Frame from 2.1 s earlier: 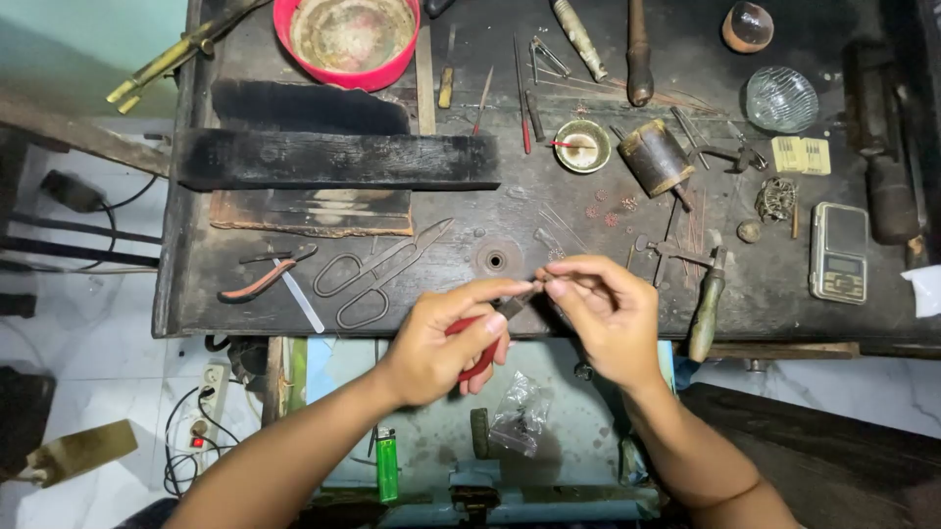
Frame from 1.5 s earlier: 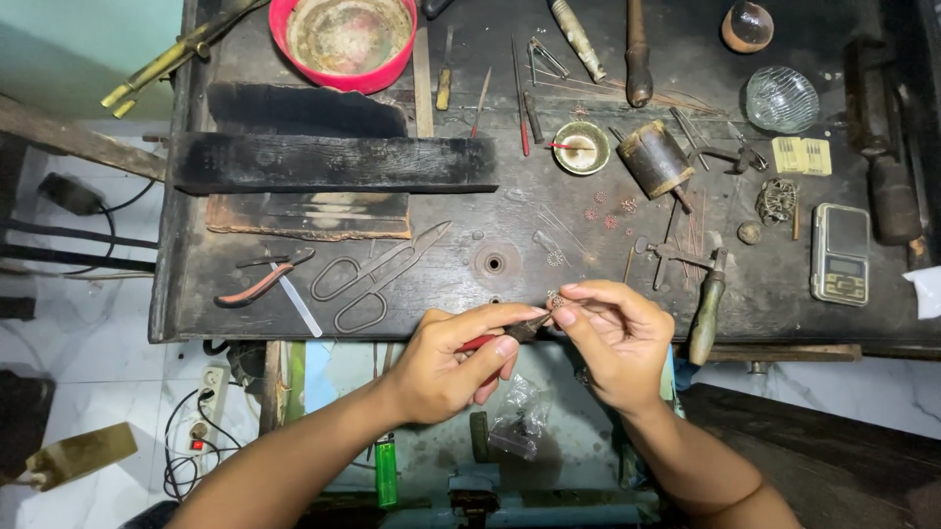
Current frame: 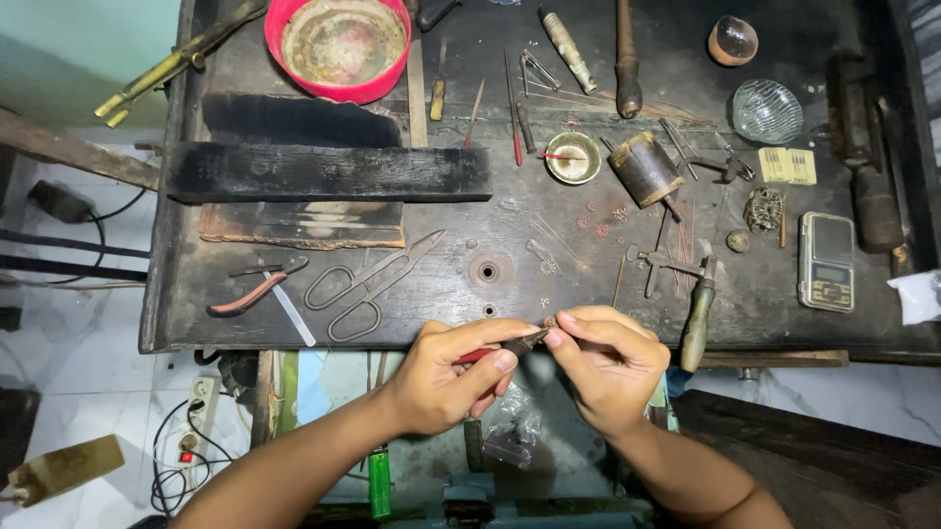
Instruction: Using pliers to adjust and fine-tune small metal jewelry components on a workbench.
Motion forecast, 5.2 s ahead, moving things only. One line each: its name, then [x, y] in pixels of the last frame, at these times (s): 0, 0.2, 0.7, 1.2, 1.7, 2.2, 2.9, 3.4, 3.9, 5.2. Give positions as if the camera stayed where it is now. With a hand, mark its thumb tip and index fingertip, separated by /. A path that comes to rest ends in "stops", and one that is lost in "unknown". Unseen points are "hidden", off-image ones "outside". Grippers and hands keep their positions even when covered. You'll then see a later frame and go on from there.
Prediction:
red-handled pliers: [494, 351] [495, 352] [495, 353] [495, 354] [494, 354] [494, 354] [494, 356] [493, 356] [493, 354] [471, 328]
left hand: [508, 353]/[534, 333] [510, 359]/[535, 332] [510, 359]/[534, 334] [512, 361]/[536, 336] [509, 361]/[534, 334] [509, 363]/[535, 336] [510, 365]/[534, 336] [510, 363]/[535, 334] [509, 362]/[533, 333] [484, 323]/[507, 297]

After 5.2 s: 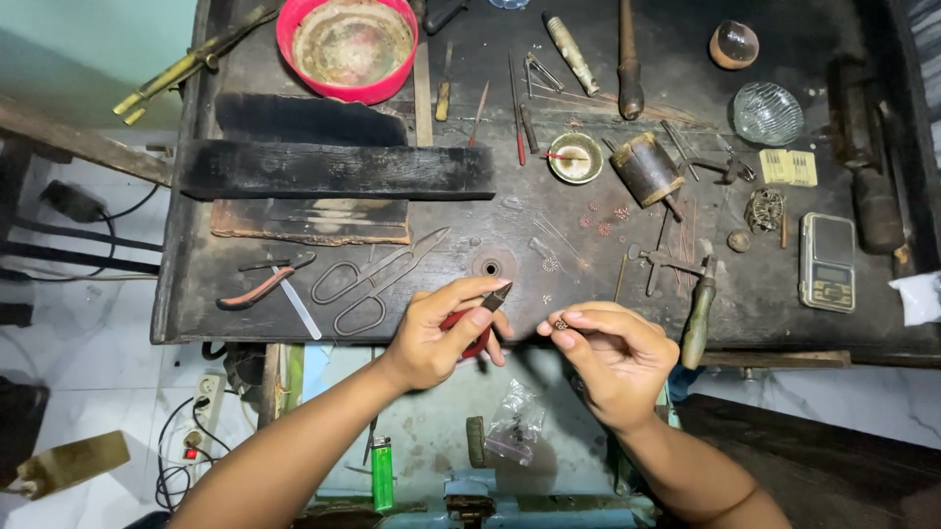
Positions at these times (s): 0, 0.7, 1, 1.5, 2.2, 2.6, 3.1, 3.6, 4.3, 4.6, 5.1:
red-handled pliers: [473, 320] [473, 313] [469, 304] [471, 300] [473, 302] [479, 313] [503, 334] [494, 334] [489, 335] [487, 337] [485, 342]
small copper wire jewelry piece: [559, 323] [549, 310] hidden hidden hidden [549, 276] [555, 319] [547, 325] [547, 333] stops
left hand: [486, 316]/[509, 291] [487, 312]/[509, 287] [470, 293]/[488, 257] [468, 289]/[484, 257] [473, 291]/[494, 265] [497, 315]/[520, 280] [504, 342]/[531, 307] [487, 337]/[524, 308] [474, 338]/[527, 310] [481, 342]/[524, 313] [483, 344]/[524, 318]
right hand: [551, 331]/[562, 321] [542, 323]/[556, 315] [539, 281]/[543, 265] [519, 289]/[518, 279] [528, 308]/[525, 283] [563, 270]/[549, 267] [571, 325]/[552, 309] [557, 346]/[565, 278] [559, 340]/[555, 321] [556, 351]/[562, 311] [548, 356]/[554, 318]

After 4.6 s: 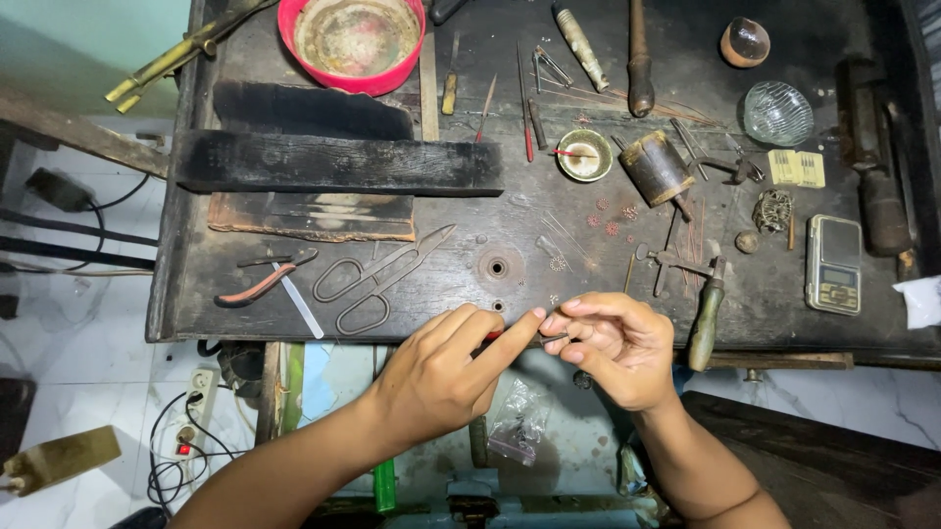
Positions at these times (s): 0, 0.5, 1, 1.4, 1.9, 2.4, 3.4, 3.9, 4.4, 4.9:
red-handled pliers: [497, 338] [494, 343] [502, 360] stops
small copper wire jewelry piece: [557, 336] [560, 340] [561, 358] stops
left hand: [490, 342]/[535, 313] [492, 344]/[535, 318] [518, 362]/[500, 363] [519, 368]/[498, 369] [513, 364]/[496, 368] [517, 365]/[504, 365] [514, 359]/[503, 358] [515, 364]/[508, 359] [518, 366]/[508, 359] [515, 362]/[501, 365]
right hand: [564, 352]/[571, 311] [556, 357]/[564, 318] [558, 366]/[565, 349] [567, 363]/[572, 352] [568, 365]/[572, 353] [568, 364]/[575, 361] [566, 359]/[568, 349] [570, 359]/[572, 356] stops

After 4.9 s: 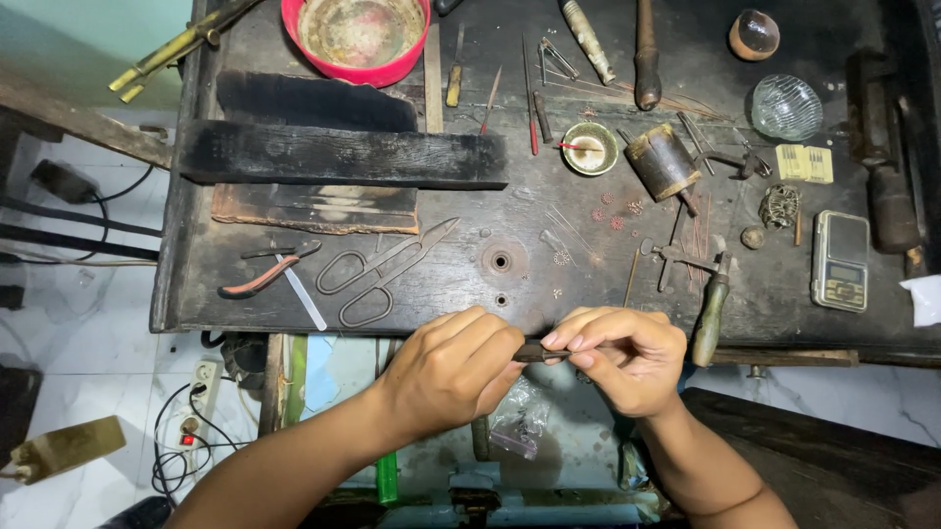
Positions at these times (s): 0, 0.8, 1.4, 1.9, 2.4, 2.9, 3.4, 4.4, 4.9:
red-handled pliers: [504, 356] [503, 354] [504, 368] [489, 334] [486, 332] [503, 342] [506, 345] stops
small copper wire jewelry piece: [563, 353] [564, 349] [563, 365] [545, 318] [532, 280] [575, 312] stops
left hand: [519, 352]/[505, 356] [518, 353]/[509, 350] [537, 384]/[535, 392] [495, 313]/[526, 281] [488, 309]/[524, 277] [524, 350]/[555, 313] stops
right hand: [576, 353]/[574, 349] [576, 356]/[582, 331] [577, 360]/[574, 363] [530, 278]/[529, 264] [525, 288]/[528, 282] [574, 320]/[580, 304] [571, 324]/[583, 313] stops

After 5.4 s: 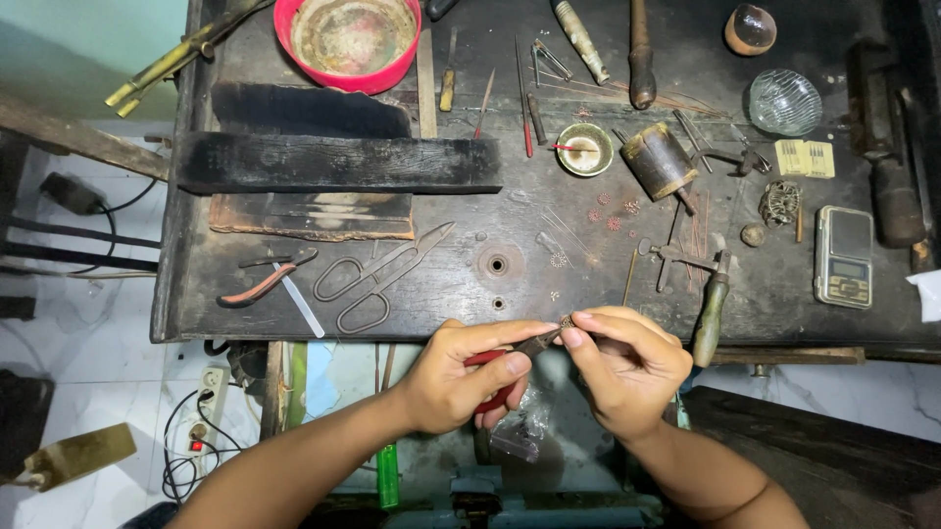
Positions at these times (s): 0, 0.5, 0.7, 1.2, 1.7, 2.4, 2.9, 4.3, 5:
red-handled pliers: [500, 361] [500, 362] [500, 362] [500, 361] [500, 359] [501, 357] [500, 356] [502, 354] [474, 352]
small copper wire jewelry piece: [568, 322] [566, 321] [566, 321] [566, 325] [567, 324] [567, 322] [567, 320] [563, 320] [528, 342]
left hand: [520, 362]/[551, 325] [519, 362]/[552, 326] [519, 362]/[552, 326] [520, 364]/[550, 326] [522, 362]/[552, 327] [522, 360]/[555, 323] [523, 360]/[556, 323] [521, 360]/[551, 323] [519, 354]/[503, 333]
right hand: [567, 329]/[577, 320] [568, 333]/[577, 321] [569, 334]/[579, 321] [569, 334]/[578, 326] [567, 330]/[578, 323] [567, 330]/[577, 321] [569, 330]/[579, 321] [568, 326]/[574, 318] [539, 348]/[536, 340]

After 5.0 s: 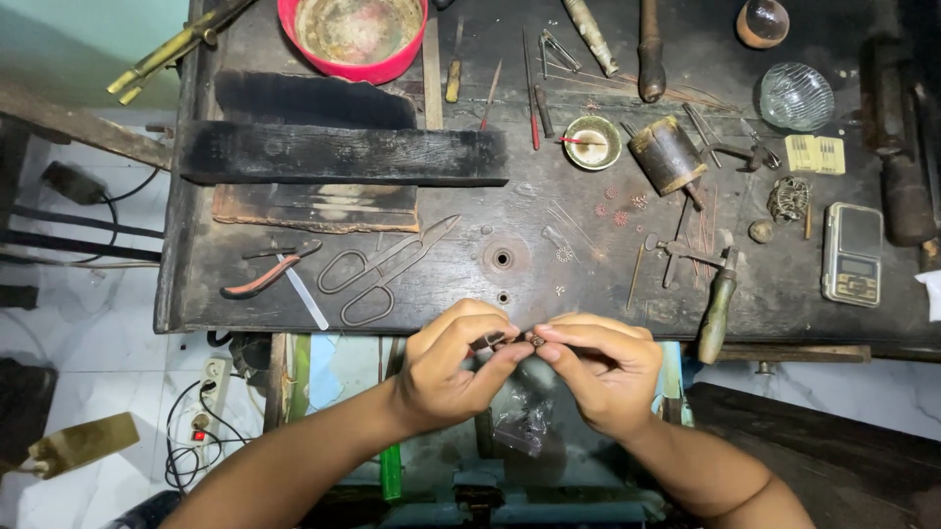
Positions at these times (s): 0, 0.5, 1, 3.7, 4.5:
red-handled pliers: [479, 347] [479, 354] [481, 353] [447, 281] [447, 281]
left hand: [525, 349]/[509, 328] [524, 354]/[515, 332] [523, 350]/[516, 334] outside [801, 467]/[830, 452]
right hand: [544, 344]/[541, 336] [540, 340]/[533, 337] [539, 340]/[536, 339] [544, 294]/[542, 283] [549, 278]/[548, 281]

